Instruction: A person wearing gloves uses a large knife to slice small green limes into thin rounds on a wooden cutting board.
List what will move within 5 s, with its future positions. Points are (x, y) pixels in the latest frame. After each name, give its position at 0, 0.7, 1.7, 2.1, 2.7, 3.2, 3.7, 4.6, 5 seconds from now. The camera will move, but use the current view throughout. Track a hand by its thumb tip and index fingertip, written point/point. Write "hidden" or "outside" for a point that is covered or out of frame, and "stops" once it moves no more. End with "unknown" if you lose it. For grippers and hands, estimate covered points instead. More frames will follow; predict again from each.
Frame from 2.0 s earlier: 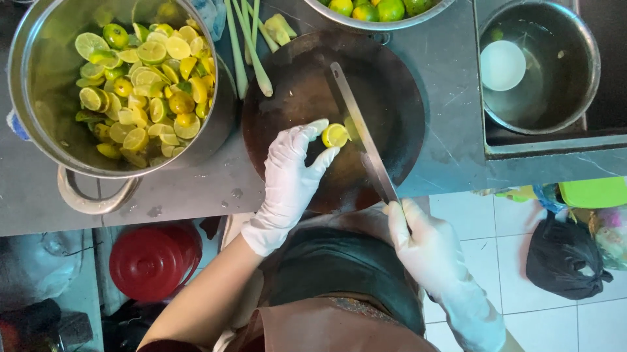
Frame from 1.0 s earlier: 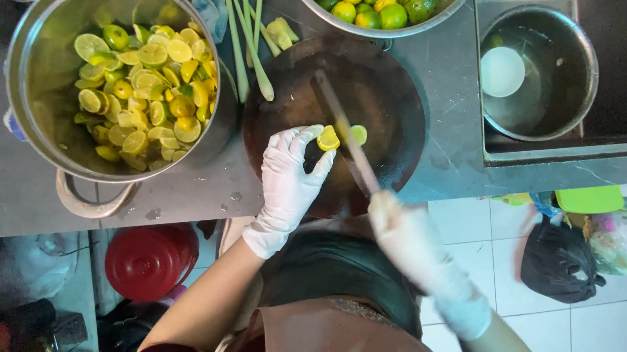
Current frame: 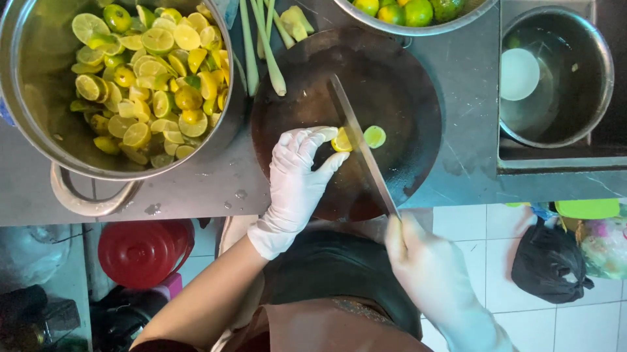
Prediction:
large steel cleaver: (364, 149) (347, 115) (342, 118) (336, 111) (364, 126) (360, 130) (362, 138) (348, 158) (329, 122)
yellow-green lime: (342, 140) (343, 144) (340, 140) (342, 146) (343, 138) (329, 148) (333, 153) (331, 152) (329, 146)
left hand: (339, 154)/(332, 131) (345, 158)/(336, 139) (342, 154)/(333, 139) (341, 157)/(334, 144) (337, 151)/(327, 131) (318, 140)/(318, 133) (325, 167)/(328, 134) (325, 158)/(323, 152) (328, 157)/(324, 153)
right hand: (393, 230)/(400, 231) (371, 185)/(378, 193) (367, 194)/(377, 189) (359, 186)/(366, 184) (380, 207)/(385, 202) (371, 216)/(384, 202) (381, 222)/(392, 207) (411, 249)/(382, 220) (351, 191)/(361, 188)

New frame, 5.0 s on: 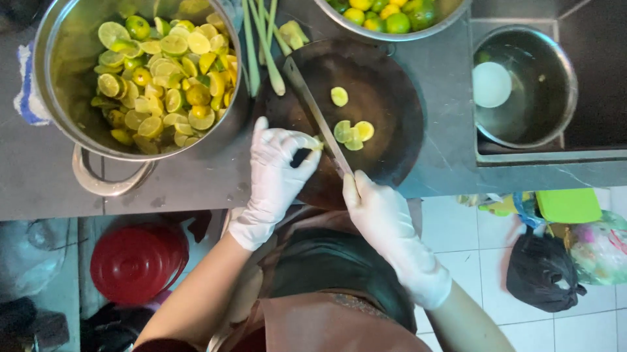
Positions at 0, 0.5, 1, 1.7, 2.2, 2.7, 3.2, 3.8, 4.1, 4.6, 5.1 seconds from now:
large steel cleaver: (319, 121) (372, 159) (292, 161) (349, 134) (350, 132) (375, 138) (361, 153) (348, 136) (358, 127) (363, 163) (338, 113)
yellow-green lime: (319, 143) (347, 138) hidden hidden hidden hidden hidden hidden hidden hidden hidden
left hand: (319, 153)/(315, 148) (350, 125)/(324, 91) (226, 44)/(245, 22) outside outside (340, 161)/(341, 135) (341, 155)/(337, 134) (342, 157)/(336, 133) (342, 163)/(331, 142) (340, 158)/(334, 140) (345, 158)/(335, 137)
right hand: (340, 183)/(350, 183) (387, 206)/(371, 228) (329, 219)/(311, 249) (370, 182)/(358, 205) (370, 181)/(353, 192) (395, 209)/(392, 230) (391, 225)/(397, 233) (371, 203)/(377, 208) (383, 194)/(388, 201) (402, 239)/(407, 246) (367, 186)/(373, 193)

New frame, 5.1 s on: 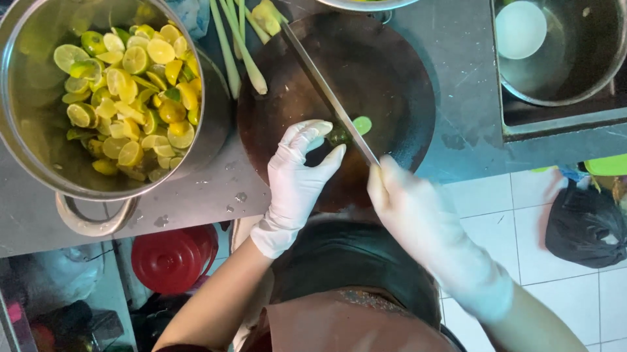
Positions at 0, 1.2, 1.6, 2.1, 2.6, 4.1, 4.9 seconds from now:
large steel cleaver: (331, 96) (337, 114) (349, 130) (363, 112) (350, 117) (332, 108) (339, 132)
dark green lime: (337, 135) (334, 132) (334, 131) (342, 140) (339, 138) (337, 141) (319, 133)
left hand: (345, 146)/(331, 125) (339, 146)/(328, 123) (338, 147)/(325, 125) (343, 155)/(331, 134) (344, 153)/(332, 135) (338, 154)/(329, 136) (319, 150)/(310, 131)
right hand: (374, 174)/(381, 181) (370, 186)/(379, 188) (389, 200)/(398, 202) (394, 189)/(396, 189) (390, 195)/(399, 200) (364, 182)/(375, 185) (384, 203)/(394, 199)

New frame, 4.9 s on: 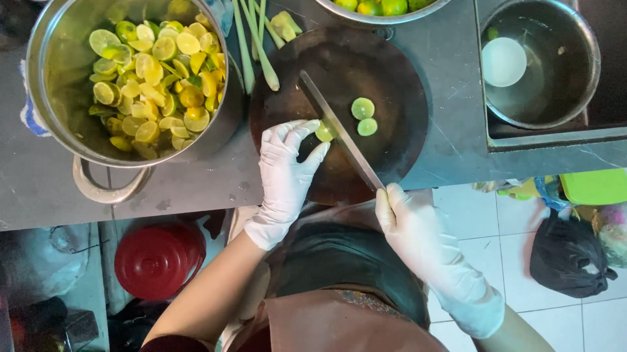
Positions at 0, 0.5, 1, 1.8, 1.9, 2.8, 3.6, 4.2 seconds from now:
large steel cleaver: (342, 133) (320, 102) (334, 124) (347, 140) (346, 139) (334, 112) (346, 153) (348, 122)
dark green lime: (324, 131) (325, 133) (324, 126) (329, 132) (328, 131) (335, 136) (247, 111) (151, 84)
left hand: (323, 147)/(316, 128) (325, 144)/(319, 133) (322, 138)/(311, 125) (325, 142)/(318, 130) (325, 141)/(319, 130) (327, 144)/(326, 142) (354, 108)/(355, 82) (117, 45)/(120, 23)
right hand: (379, 201)/(389, 198) (346, 173)/(357, 174) (371, 187)/(382, 188) (387, 211)/(395, 196) (387, 216)/(393, 194) (357, 170)/(369, 168) (367, 194)/(354, 221) (379, 182)/(357, 205)

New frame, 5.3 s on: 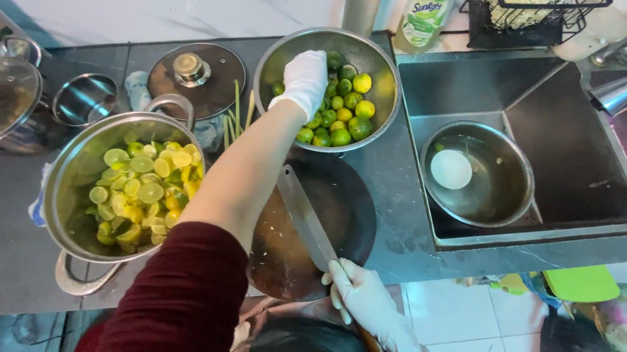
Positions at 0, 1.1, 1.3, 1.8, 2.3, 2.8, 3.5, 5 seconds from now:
large steel cleaver: (307, 219) (332, 225) (332, 227) (324, 219) (314, 212) (323, 209) (317, 221) (315, 214)
left hand: (309, 72)/(320, 68) (305, 237)/(303, 214) (305, 236)/(302, 212) (308, 238)/(301, 217) (306, 235)/(299, 214) (307, 237)/(297, 219) (304, 233)/(296, 217) (298, 230)/(295, 217)
right hand: (333, 261)/(323, 287) (348, 294)/(356, 281) (352, 298)/(361, 288) (345, 293)/(351, 288) (333, 275)/(342, 282) (345, 279)/(350, 291) (345, 289)/(351, 295) (328, 270)/(336, 276)

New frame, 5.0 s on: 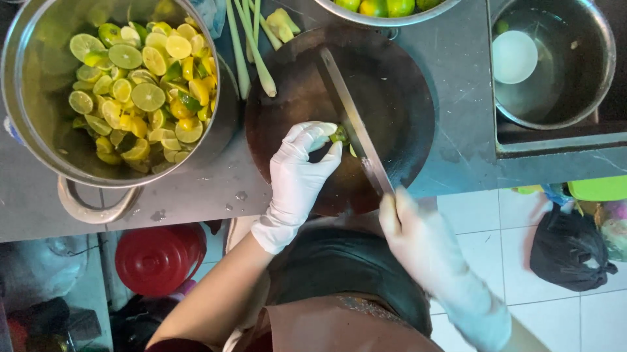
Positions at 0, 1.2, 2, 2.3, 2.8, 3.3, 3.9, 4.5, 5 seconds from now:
large steel cleaver: (357, 123) (357, 123) (354, 152) (337, 132) (343, 143) (387, 154) (329, 144) (356, 141) (355, 139)
green lime: (338, 134) (319, 131) (334, 143) (330, 142) (319, 138) (356, 136) (172, 68) hidden hidden
left hand: (339, 144)/(335, 128) (323, 146)/(319, 118) (330, 156)/(325, 137) (326, 156)/(324, 138) (314, 148)/(319, 126) (371, 138)/(351, 104) (150, 59)/(158, 44) (139, 103)/(130, 92) outside
right hand: (374, 188)/(381, 194) (381, 196)/(389, 191) (390, 227)/(394, 218) (375, 203)/(381, 213) (377, 206)/(383, 210) (404, 211)/(388, 233) (370, 215)/(353, 234) (384, 199)/(366, 217) (384, 192)/(369, 214)

